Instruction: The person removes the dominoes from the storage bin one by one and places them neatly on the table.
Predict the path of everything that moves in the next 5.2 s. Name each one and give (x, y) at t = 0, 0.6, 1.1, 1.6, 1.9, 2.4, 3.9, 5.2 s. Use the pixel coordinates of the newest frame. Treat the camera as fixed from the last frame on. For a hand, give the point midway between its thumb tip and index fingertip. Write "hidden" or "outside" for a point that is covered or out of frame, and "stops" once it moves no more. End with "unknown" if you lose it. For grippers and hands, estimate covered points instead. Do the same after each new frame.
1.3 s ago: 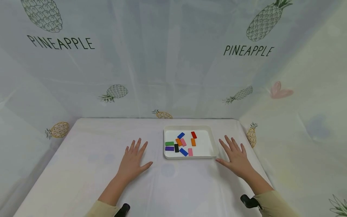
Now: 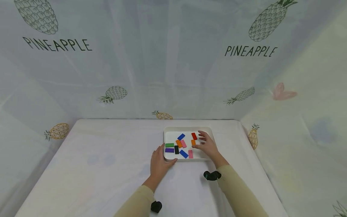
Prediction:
red domino: (194, 136) (194, 136) (194, 136) (194, 136) (193, 136) (192, 138) (190, 139) (193, 147)
right hand: (197, 139) (197, 138) (196, 138) (196, 138) (196, 138) (195, 140) (193, 141) (195, 148)

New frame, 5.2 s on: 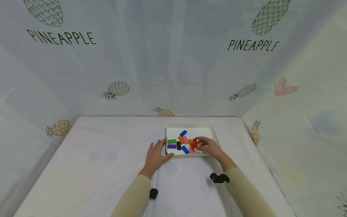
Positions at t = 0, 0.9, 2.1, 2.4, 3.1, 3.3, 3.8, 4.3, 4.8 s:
red domino: (195, 143) (190, 156) (175, 166) stops
right hand: (197, 145) (193, 158) (176, 169) (176, 169) (176, 171) (176, 171) (179, 168) (191, 159) (197, 150)

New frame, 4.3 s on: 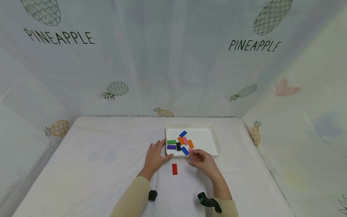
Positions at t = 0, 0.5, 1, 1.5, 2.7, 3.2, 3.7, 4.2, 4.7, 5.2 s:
pink domino: (191, 151) (191, 151) (191, 151) (191, 151) (192, 150) (192, 150) (191, 149) (194, 146) (191, 156) (186, 165)
right hand: (191, 160) (197, 151) (194, 152) (194, 152) (194, 152) (194, 151) (193, 151) (195, 149) (192, 158) (187, 167)

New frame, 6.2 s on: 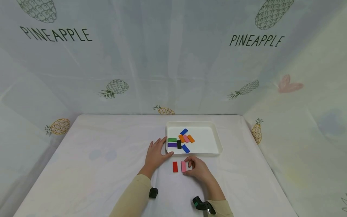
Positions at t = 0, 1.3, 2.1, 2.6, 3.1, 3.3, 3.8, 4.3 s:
right hand: (185, 170) (183, 170) (189, 156) (189, 148) (187, 151) stops

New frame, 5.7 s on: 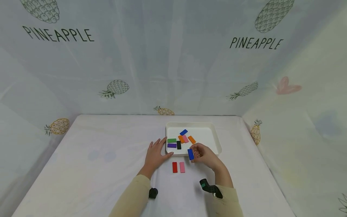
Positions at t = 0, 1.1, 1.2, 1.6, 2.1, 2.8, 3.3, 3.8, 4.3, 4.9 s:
blue domino: (191, 154) (191, 165) (191, 165) stops
right hand: (192, 157) (192, 168) (192, 168) (190, 169) (189, 170) (189, 170) (191, 167) (196, 149) (193, 144) (194, 143)

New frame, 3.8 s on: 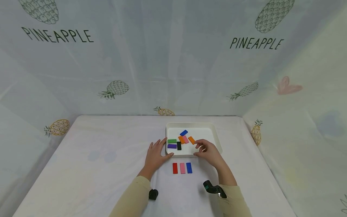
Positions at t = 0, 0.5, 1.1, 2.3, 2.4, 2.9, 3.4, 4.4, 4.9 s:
orange domino: (192, 140) (192, 140) (192, 141) (191, 140) (192, 141) (192, 140) (193, 138) (197, 160) (198, 165)
right hand: (196, 150) (193, 145) (194, 144) (193, 142) (192, 142) (193, 142) (193, 139) (198, 162) (198, 168)

